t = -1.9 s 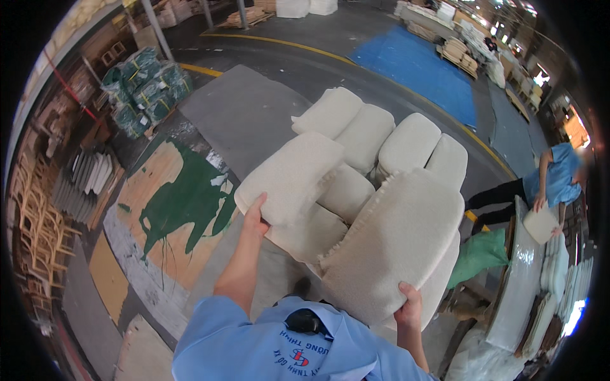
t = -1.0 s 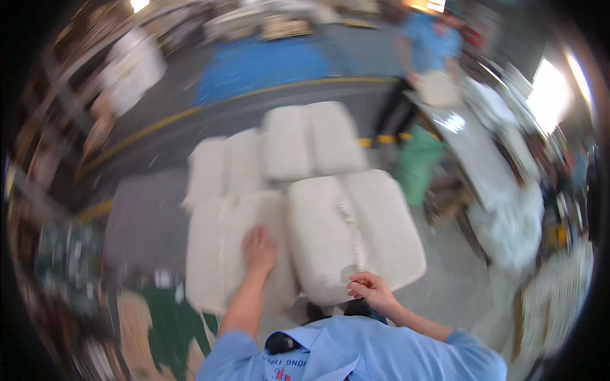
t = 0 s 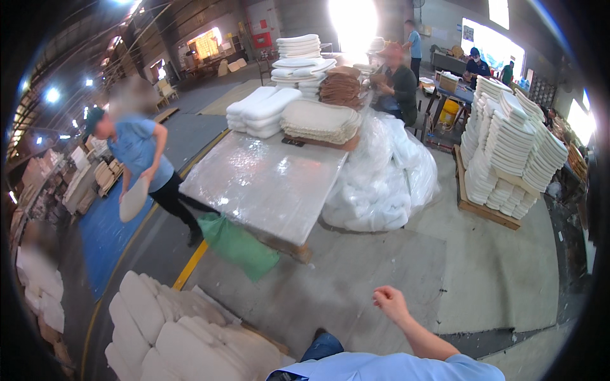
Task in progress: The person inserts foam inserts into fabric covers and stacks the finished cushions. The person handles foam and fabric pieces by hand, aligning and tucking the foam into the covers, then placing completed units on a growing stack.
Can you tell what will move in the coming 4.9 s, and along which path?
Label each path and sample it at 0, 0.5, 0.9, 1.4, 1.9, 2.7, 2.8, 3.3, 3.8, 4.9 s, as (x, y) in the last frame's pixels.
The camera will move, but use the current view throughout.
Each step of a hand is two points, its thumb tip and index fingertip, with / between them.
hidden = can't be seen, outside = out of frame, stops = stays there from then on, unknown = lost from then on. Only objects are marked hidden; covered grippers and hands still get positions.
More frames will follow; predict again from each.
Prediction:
beige fabric cover: (321, 114) (321, 114) (319, 114) (314, 117) (312, 118) (316, 149) (315, 152) stops
white foam insert: (274, 103) (274, 103) (274, 103) (274, 103) (274, 103) (274, 103) (274, 103) (274, 103) (271, 109) (272, 161)
left hand: (275, 352)/(269, 351) (285, 257)/(283, 259) (317, 206)/(316, 205) (300, 192)/(297, 196) (299, 195)/(296, 196) (293, 175)/(288, 177) (288, 176)/(281, 178) (276, 207)/(273, 214) (283, 211)/(282, 219) (248, 243)/(246, 244)
right hand: (374, 295)/(372, 294) (363, 228)/(362, 230) (352, 125)/(350, 124) (333, 108)/(332, 109) (327, 102)/(328, 105) (311, 113)/(313, 116) (312, 110)/(313, 113) (299, 92)/(301, 96) (289, 90)/(293, 94) (252, 145)/(240, 150)

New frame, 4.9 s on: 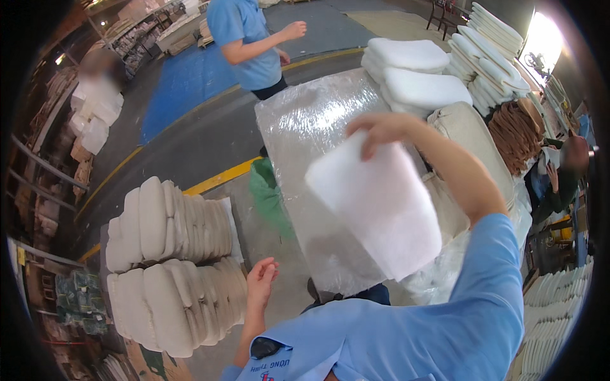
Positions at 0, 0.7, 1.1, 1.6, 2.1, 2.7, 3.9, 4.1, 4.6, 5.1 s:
white foam insert: (376, 203) (346, 235) (347, 230) stops
left hand: (272, 265)/(272, 259) (280, 263)/(282, 254) (332, 232)/(337, 210) (322, 231)/(328, 210) (282, 207)/(287, 213) (289, 199)/(293, 204) (294, 218)/(299, 217) (253, 175)/(252, 164) (264, 201)/(255, 192) (285, 203)/(289, 206)
right hand: (366, 160)/(347, 141) (386, 205)/(394, 186) (373, 238)/(385, 219) unknown

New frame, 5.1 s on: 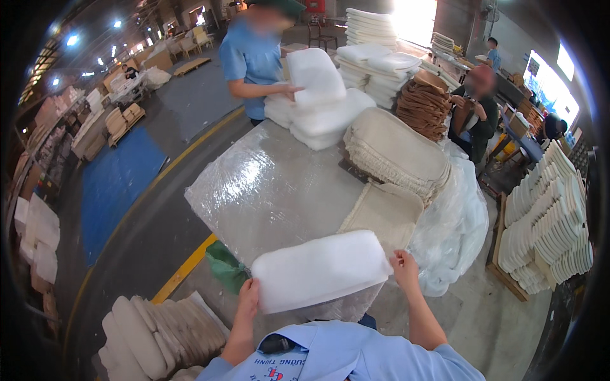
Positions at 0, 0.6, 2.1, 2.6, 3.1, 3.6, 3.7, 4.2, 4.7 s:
beige fabric cover: (384, 215) (384, 215) (384, 215) (384, 215) (384, 225) (383, 223) (384, 220) (390, 234) (383, 235)
white foam insert: (321, 271) (318, 269) (316, 278) (322, 284) (318, 293) (320, 292) (320, 289) (326, 300) (326, 300)
left hand: (256, 276)/(259, 276) (258, 271)/(262, 272) (236, 255)/(240, 252) (335, 294)/(337, 269) (330, 298)/(337, 277) (329, 297)/(338, 281) (327, 296)/(337, 280) (333, 262)/(329, 251) (355, 206)/(369, 213)
right hand: (389, 259)/(394, 252) (373, 249)/(381, 241) (394, 268)/(385, 274) (399, 257)/(395, 260) (352, 235)/(348, 233) (398, 206)/(396, 202) (406, 199)/(406, 196) (425, 211)/(426, 207) (398, 185)/(392, 176)

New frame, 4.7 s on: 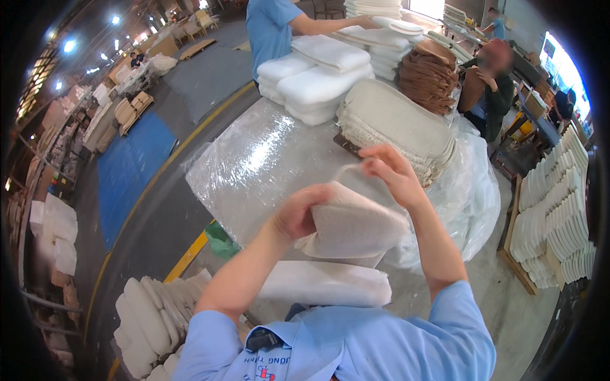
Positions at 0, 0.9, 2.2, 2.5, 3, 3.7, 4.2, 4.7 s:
beige fabric cover: (353, 222) (361, 273) (404, 197) (407, 199) (425, 222) (362, 273) (357, 275) (346, 274)
left hand: (325, 188)/(344, 196) (305, 250)/(324, 246) (366, 229)/(376, 192) (369, 221)/(382, 203) (376, 223)/(398, 216) (303, 259)/(307, 257) (285, 264)/(308, 257) (275, 277)/(297, 262)
right hand: (377, 165)/(372, 155) (424, 243)/(425, 227) (436, 144)/(432, 144) (457, 155)/(452, 163) (480, 193)/(477, 201) (303, 256)/(300, 258) (295, 271)/(294, 272) (289, 280)/(289, 280)

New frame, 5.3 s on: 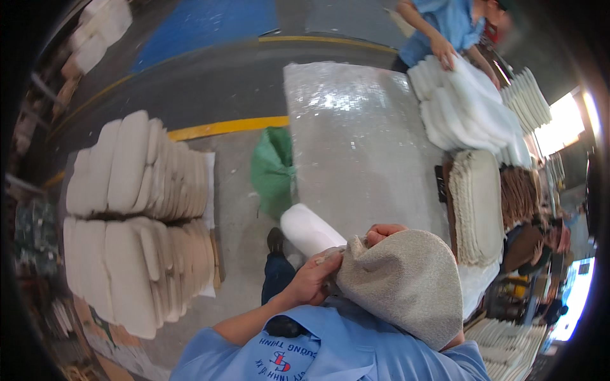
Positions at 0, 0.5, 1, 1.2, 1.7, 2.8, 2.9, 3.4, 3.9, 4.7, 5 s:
beige fabric cover: (402, 284) (346, 253) (318, 243) (319, 241) (336, 248) (353, 243) (348, 243) (318, 274) (343, 266) (347, 279) (356, 263)
left hand: (335, 252)/(353, 249) (283, 224)/(294, 226) (283, 217)/(288, 217) (296, 216)/(294, 208) (290, 217)/(298, 203) (299, 216)/(311, 206) (300, 216)/(312, 207) (290, 180)/(295, 181) (317, 226)/(316, 223) (332, 249)/(329, 248) (365, 229)/(361, 226)
right hand: (348, 247)/(346, 246) (301, 213)/(302, 213) (290, 194)/(284, 195) (297, 190)/(293, 191) (385, 270)/(375, 255) (414, 293)/(420, 287) (401, 310)/(407, 305) (346, 356)/(350, 351) (359, 343)/(366, 334) stops

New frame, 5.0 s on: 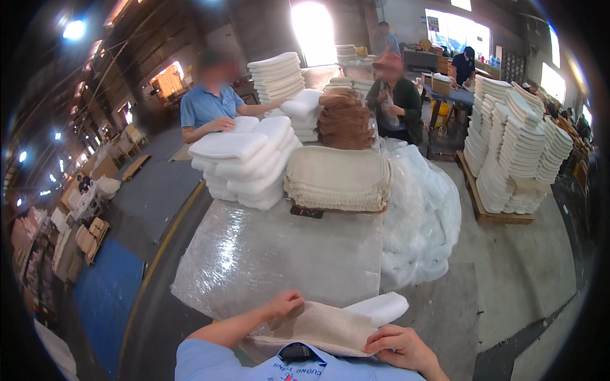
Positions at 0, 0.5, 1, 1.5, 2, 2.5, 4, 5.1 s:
beige fabric cover: (319, 329) (330, 329) (331, 330) (327, 330) (319, 350) (332, 351) (334, 338) (367, 302)
left hand: (308, 304)/(307, 305) (362, 299)/(362, 306) (378, 315)/(369, 319) (368, 326)/(349, 327) (360, 342)/(364, 337) (365, 340)/(376, 335) (365, 347)/(359, 336) (397, 303)/(388, 304)
right hand: (377, 354)/(365, 350) (373, 353)/(363, 350) (363, 356)/(352, 350) (351, 365)/(342, 358) (382, 360)/(379, 347) (360, 348)/(356, 338) (362, 348)/(369, 345) (399, 308)/(397, 308)

